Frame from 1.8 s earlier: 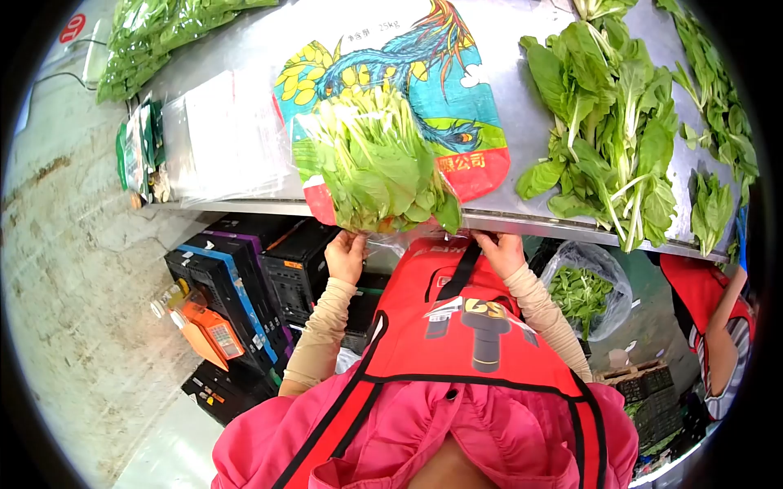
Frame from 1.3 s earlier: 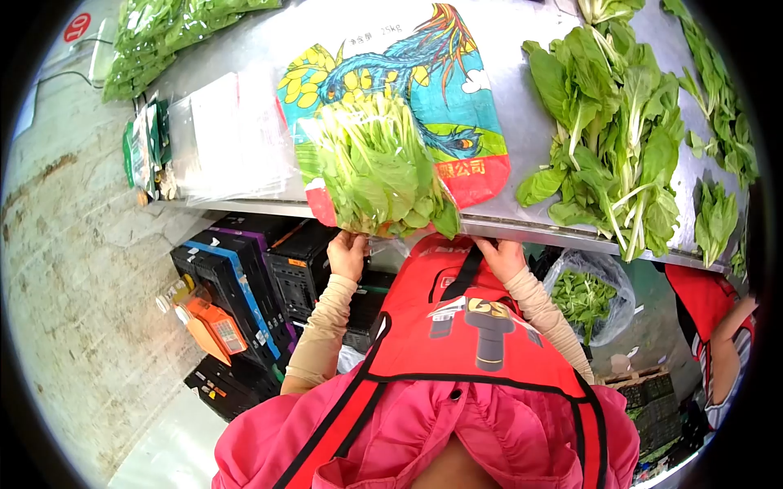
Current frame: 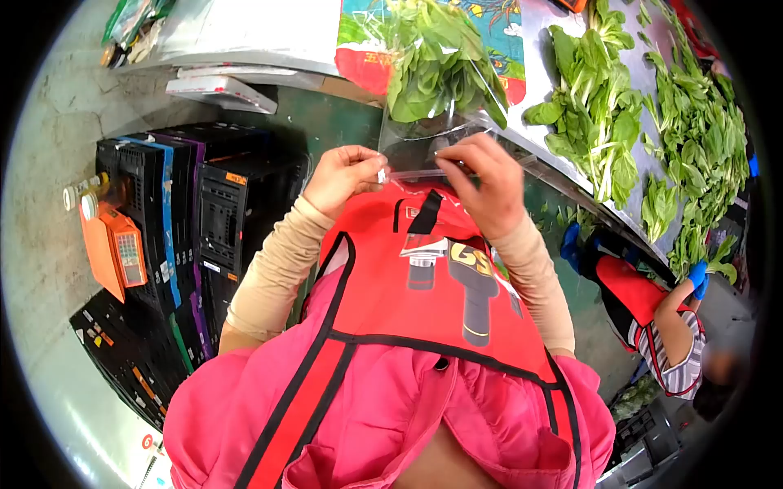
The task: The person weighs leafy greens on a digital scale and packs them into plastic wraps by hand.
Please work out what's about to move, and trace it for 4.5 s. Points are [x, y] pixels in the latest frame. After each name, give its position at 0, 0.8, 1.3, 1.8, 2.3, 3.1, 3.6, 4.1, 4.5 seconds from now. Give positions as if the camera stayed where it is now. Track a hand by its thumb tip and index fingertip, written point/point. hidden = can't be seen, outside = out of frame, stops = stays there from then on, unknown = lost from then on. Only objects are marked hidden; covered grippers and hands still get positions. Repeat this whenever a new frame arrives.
clear plastic bag of leafy greens: [438, 71] [439, 69] [446, 71] [442, 66] [449, 8] [432, 49] [435, 44] [431, 40] [429, 47]
left hand: [379, 158]/[383, 162] [369, 156]/[374, 159] [385, 141]/[401, 132] [371, 135]/[383, 127] outside [369, 35]/[379, 57] [371, 31]/[377, 35] [360, 19]/[370, 32] [372, 34]/[376, 49]
right hand: [447, 163]/[448, 156] [461, 220]/[461, 214] [523, 146]/[520, 119] [529, 146]/[530, 139] outside [497, 34]/[495, 48] [503, 24]/[491, 29] [498, 17]/[488, 24] [483, 23]/[477, 32]

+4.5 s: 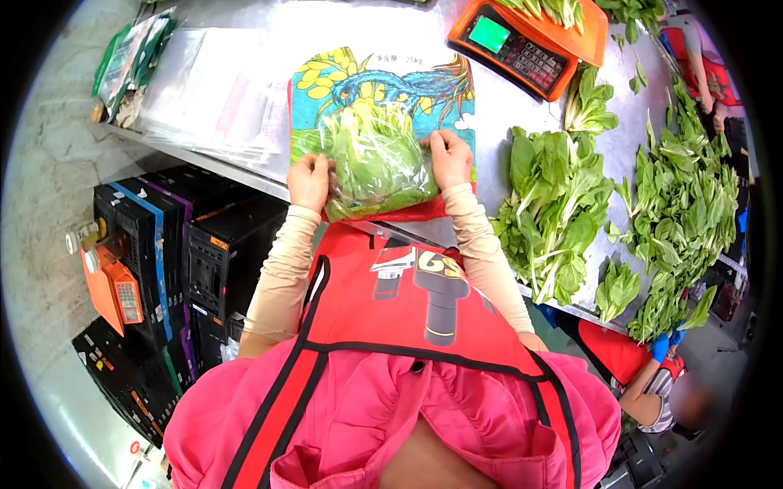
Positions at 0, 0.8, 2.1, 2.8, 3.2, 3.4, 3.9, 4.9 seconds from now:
clear plastic bag of leafy greens: [377, 161] [360, 161] [358, 148] outside outside outside stops
left hand: [320, 154]/[325, 167] [328, 169]/[322, 147] [309, 147]/[324, 137] outside outside outside outside outside
right hand: [434, 133]/[428, 141] [410, 146]/[392, 133] [376, 101]/[383, 96] [416, 88]/[423, 72] stops

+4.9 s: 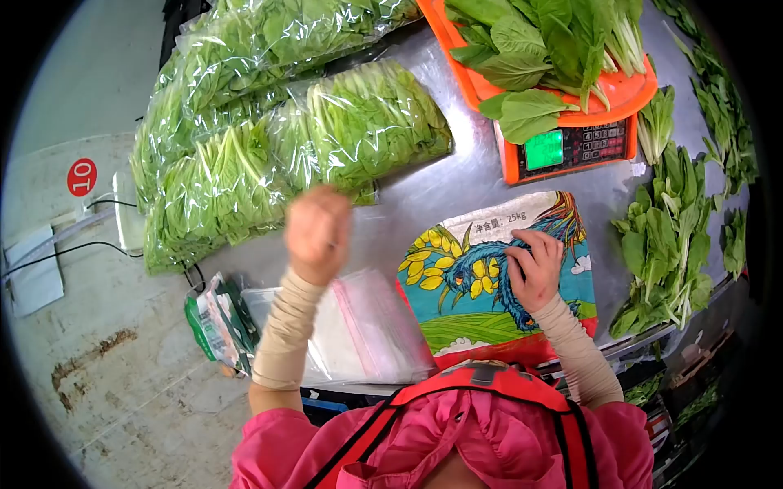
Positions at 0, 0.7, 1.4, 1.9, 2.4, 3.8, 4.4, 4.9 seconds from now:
clear plastic bag of leafy greens: [379, 117] [379, 117] [379, 117] [394, 115] [493, 346] [531, 356] [541, 357] [545, 403]
left hand: [344, 213]/[346, 203] [462, 286]/[469, 263] [324, 167]/[287, 155] [374, 159]/[358, 149] [436, 384]/[436, 360] [520, 413]/[516, 421] [513, 390]/[522, 375] [524, 439]/[538, 429]
right hand: [516, 259]/[513, 251] [516, 260]/[514, 253] [514, 262]/[512, 258] [460, 125]/[444, 127] [523, 379]/[530, 331] [541, 389]/[541, 378] [552, 390]/[549, 384] [539, 464]/[557, 459]

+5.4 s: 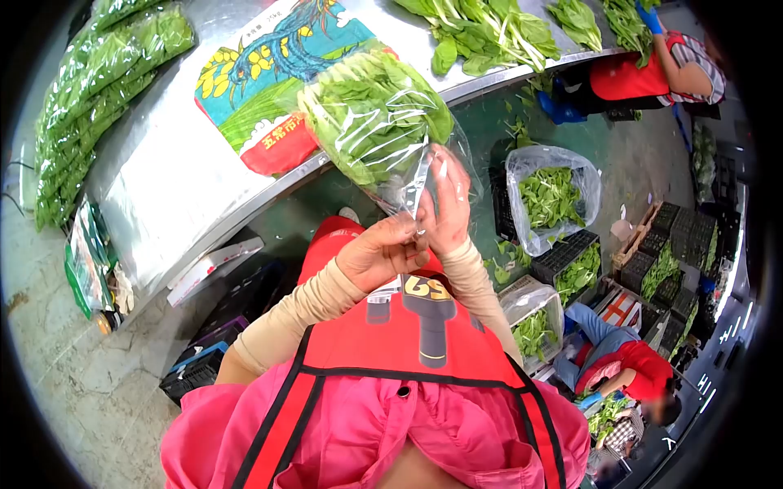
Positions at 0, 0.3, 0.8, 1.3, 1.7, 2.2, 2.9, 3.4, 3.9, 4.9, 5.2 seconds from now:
clear plastic bag of leafy greens: [377, 120] [373, 113] [368, 106] [365, 103] [367, 106] [370, 104] [363, 102] [361, 95] [365, 87] stops
left hand: [404, 228]/[424, 213] [410, 227]/[424, 215] [417, 223]/[422, 220] [418, 222]/[421, 219] [407, 220]/[405, 220] [407, 222]/[401, 221] [412, 221]/[410, 221] [348, 179]/[374, 183] [302, 126]/[309, 133] [357, 69]/[368, 44] [359, 72]/[370, 46]
right hand: [425, 188]/[429, 160] [414, 142]/[419, 115] [409, 126]/[415, 107] [412, 119]/[416, 112] [433, 121]/[434, 118] [414, 129]/[423, 114] [415, 115]/[419, 106] [407, 113]/[416, 89] [413, 99]/[414, 85] [410, 101]/[408, 76] [417, 89]/[409, 70]

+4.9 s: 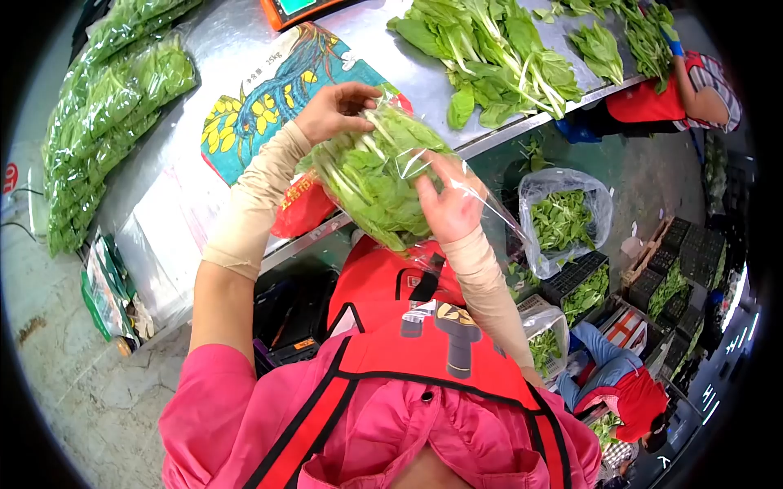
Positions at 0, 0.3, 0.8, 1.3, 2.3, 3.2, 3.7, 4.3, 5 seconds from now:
clear plastic bag of leafy greens: [382, 174] [381, 172] [385, 172] [387, 173] [385, 170] [398, 175] [391, 173] [395, 173] [395, 177]
left hand: [368, 129]/[379, 97] [370, 132]/[381, 99] [370, 123]/[377, 106] [370, 119]/[375, 110] [365, 122]/[371, 113] [365, 120]/[381, 108] [362, 123]/[370, 99] stops
right hand: [423, 178]/[421, 151] [430, 168]/[423, 146] [429, 164]/[423, 143] [424, 168]/[423, 143] [425, 166]/[421, 145] [426, 174]/[425, 156] [429, 174]/[428, 152] [432, 178]/[430, 159] [436, 187]/[434, 173]

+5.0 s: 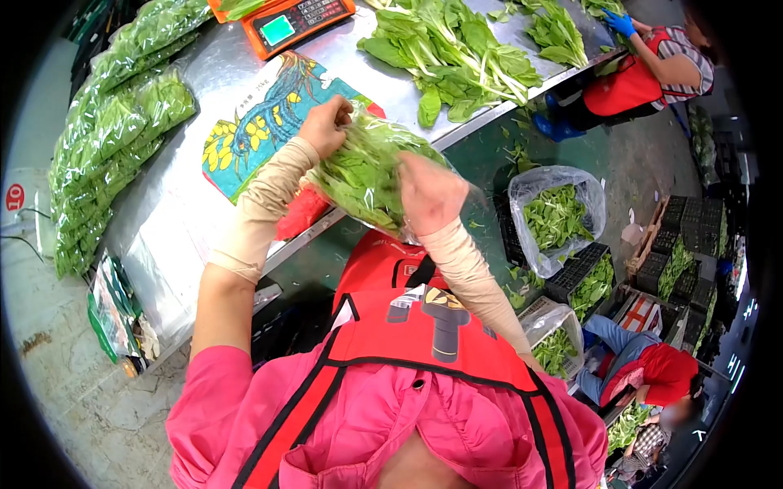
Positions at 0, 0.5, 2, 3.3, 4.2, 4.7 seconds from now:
clear plastic bag of leafy greens: [373, 171] [376, 172] [372, 171] [371, 169] [381, 171] [357, 167]
left hand: [339, 128]/[348, 110] [327, 129]/[338, 111] [444, 248]/[451, 234] [382, 224]/[381, 212] [359, 223]/[369, 222] [384, 221]/[357, 207]
right hand: [407, 168]/[403, 156] [491, 212]/[491, 204] [412, 195]/[415, 182] [422, 207]/[401, 186] [412, 134]/[416, 110] [396, 165]/[381, 120]

